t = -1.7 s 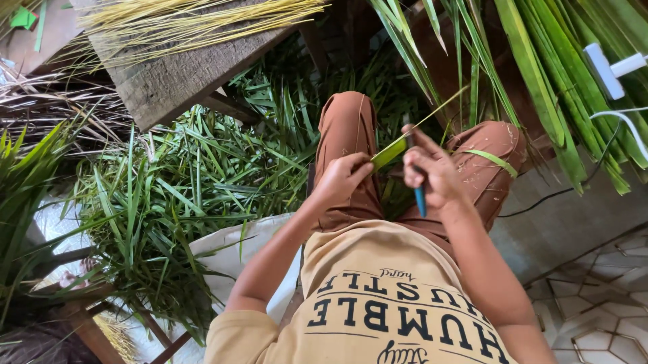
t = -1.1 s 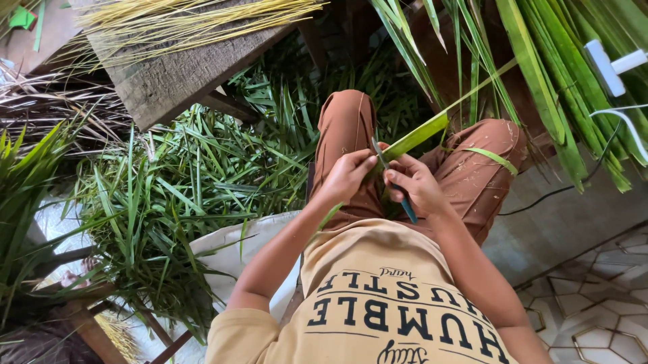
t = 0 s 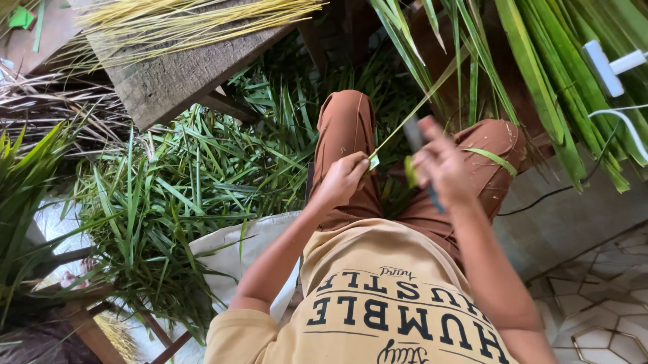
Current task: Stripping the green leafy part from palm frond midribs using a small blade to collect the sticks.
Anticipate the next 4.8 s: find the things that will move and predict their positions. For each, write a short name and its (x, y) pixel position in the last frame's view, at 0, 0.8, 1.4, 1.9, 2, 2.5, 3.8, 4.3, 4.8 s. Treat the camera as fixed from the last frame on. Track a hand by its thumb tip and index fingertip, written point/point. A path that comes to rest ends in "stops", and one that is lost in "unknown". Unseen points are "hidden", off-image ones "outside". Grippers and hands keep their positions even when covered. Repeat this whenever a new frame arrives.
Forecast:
small knife with blue handle: (424, 165) (425, 178) (448, 161) (440, 170) (417, 189) (401, 188) (413, 173) (423, 168) (398, 193)
palm leaflet with yellow midrib: (383, 148) (379, 160) (375, 149) (390, 153) (401, 144) (402, 152) (392, 136) (401, 137) (401, 134)
left hand: (366, 164)/(372, 171) (363, 170)/(369, 176) (359, 166)/(365, 174) (366, 175)/(370, 176) (374, 170)/(377, 172) (375, 164)/(376, 178) (362, 171)/(370, 169) (366, 180)/(371, 162) (366, 170)/(372, 177)
right hand: (419, 153)/(424, 118) (423, 163)/(415, 131) (442, 144)/(443, 108) (430, 155)/(426, 122) (409, 172)/(404, 142) (396, 179)/(391, 161) (406, 163)/(408, 130) (419, 151)/(413, 124) (393, 181)/(387, 151)

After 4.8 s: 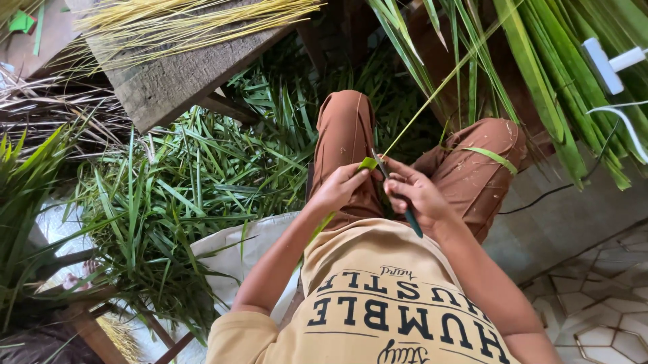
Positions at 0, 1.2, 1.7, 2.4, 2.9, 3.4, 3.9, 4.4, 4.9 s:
small knife with blue handle: (397, 193) (409, 192) (398, 191) (424, 160) (397, 188) (431, 168) (433, 164) (433, 157) (397, 192)
palm leaflet with yellow midrib: (400, 134) (414, 124) (427, 132) (421, 122) (425, 115) (423, 110) (430, 115) (443, 110) (439, 103)
left hand: (365, 171)/(371, 177) (370, 172)/(372, 168) (373, 167)/(376, 176) (373, 183)/(374, 167) (372, 176)/(373, 158) (360, 179)/(374, 177) (358, 182)/(372, 177) (373, 186)/(375, 176) (381, 169)/(383, 169)
right hand: (392, 181)/(386, 151) (401, 173)/(395, 145) (392, 182)/(385, 163) (423, 145)/(423, 121) (392, 175)/(389, 148) (425, 151)/(422, 122) (429, 142)/(426, 113) (428, 146)/(425, 116) (392, 180)/(386, 158)

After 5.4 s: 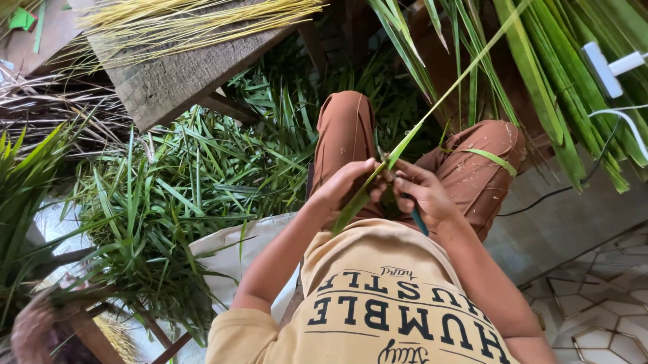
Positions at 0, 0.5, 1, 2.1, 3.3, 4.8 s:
small knife with blue handle: (403, 192) (420, 167) (409, 181) (414, 186) (408, 199) (405, 183)
palm leaflet with yellow midrib: (435, 106) (438, 99) (452, 90) (440, 93) (425, 86) (439, 88)
left hand: (378, 165)/(390, 173) (372, 184)/(382, 171) (362, 177)/(370, 157) (364, 179)/(380, 163) (381, 170)/(381, 166) (377, 170)/(384, 176)
right hand: (396, 178)/(391, 154) (412, 156)/(410, 130) (403, 168)/(403, 135) (409, 165)/(404, 140) (402, 183)/(392, 151) (396, 173)/(396, 146)

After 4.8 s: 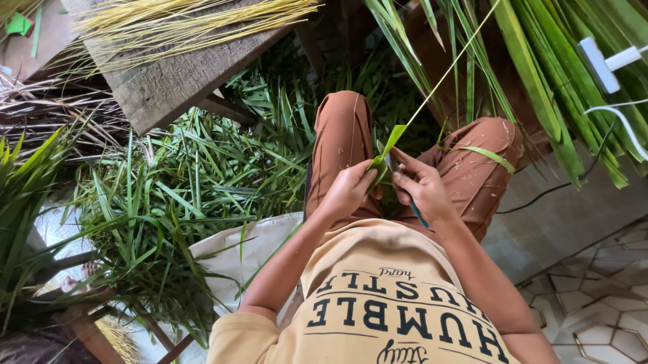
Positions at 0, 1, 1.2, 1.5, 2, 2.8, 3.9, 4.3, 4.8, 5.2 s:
small knife with blue handle: (403, 184) (405, 191) (439, 155) (402, 189) (415, 187) (436, 180) (423, 153) (421, 154) (422, 164) (428, 161)
palm leaflet with yellow midrib: (435, 88) (435, 89) (450, 95) (446, 92) (284, 108) (348, 155) (356, 192) (355, 188) (340, 162) (349, 168)
left hand: (375, 171)/(382, 177) (358, 175)/(368, 159) (352, 185)/(363, 170) (360, 180)/(373, 166) (369, 144)/(368, 134) (377, 165)/(382, 138) (371, 188)/(379, 181) (364, 186)/(371, 178) (346, 167)/(351, 160) (358, 165)/(362, 158)
right hand: (394, 174)/(393, 147) (396, 176)/(387, 146) (431, 146)/(426, 114) (399, 173)/(393, 143) (411, 171)/(405, 145) (433, 163)/(430, 147) (420, 144)/(421, 111) (420, 132)/(414, 128) (413, 148)/(414, 133) (425, 146)/(420, 136)

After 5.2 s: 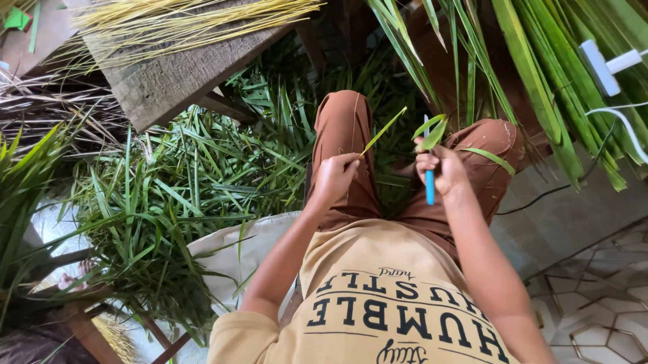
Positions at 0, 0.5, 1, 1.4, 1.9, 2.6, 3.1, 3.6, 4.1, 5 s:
small knife with blue handle: (428, 160) (390, 180) (402, 167) (426, 147) (401, 174) (440, 151) (420, 158) (402, 185) (445, 149) (455, 159)
palm leaflet with yellow midrib: (349, 166) (364, 162) (363, 175) (359, 191) (370, 164) (366, 175) (366, 178) (368, 169) (363, 180) (273, 65)
left hand: (358, 164)/(362, 157) (372, 161)/(375, 153) (373, 172)/(380, 167) (365, 188)/(372, 182) (380, 161)/(384, 157) (369, 175)/(376, 172) (369, 179)/(376, 176) (369, 170)/(376, 167) (365, 182)/(372, 179) (309, 53)/(315, 57)
right hand: (425, 145)/(421, 134) (383, 168)/(385, 144) (396, 153)/(402, 126) (424, 133)/(431, 109) (395, 161)/(406, 131) (434, 139)/(433, 111) (416, 142)/(411, 119) (397, 170)/(396, 142) (444, 132)/(444, 105) (456, 141)/(457, 119)

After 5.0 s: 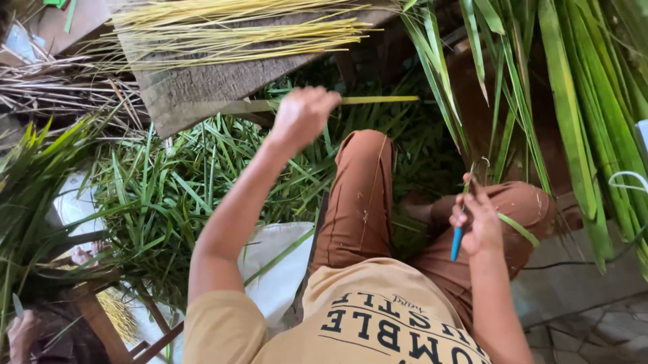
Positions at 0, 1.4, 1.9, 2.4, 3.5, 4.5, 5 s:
small knife with blue handle: (464, 212) (578, 198) (566, 188) (569, 187) (418, 236) (407, 229) (425, 228)
long green palm leaflet: (565, 101) (565, 101) (565, 101) (548, 108) (458, 129) (463, 131) (459, 138)
right hand: (466, 195)/(469, 173) (555, 198)/(580, 190) (558, 191)/(572, 192) (551, 190)/(560, 195) (411, 226)/(422, 193) (400, 216)/(400, 198) (421, 202)/(421, 179)

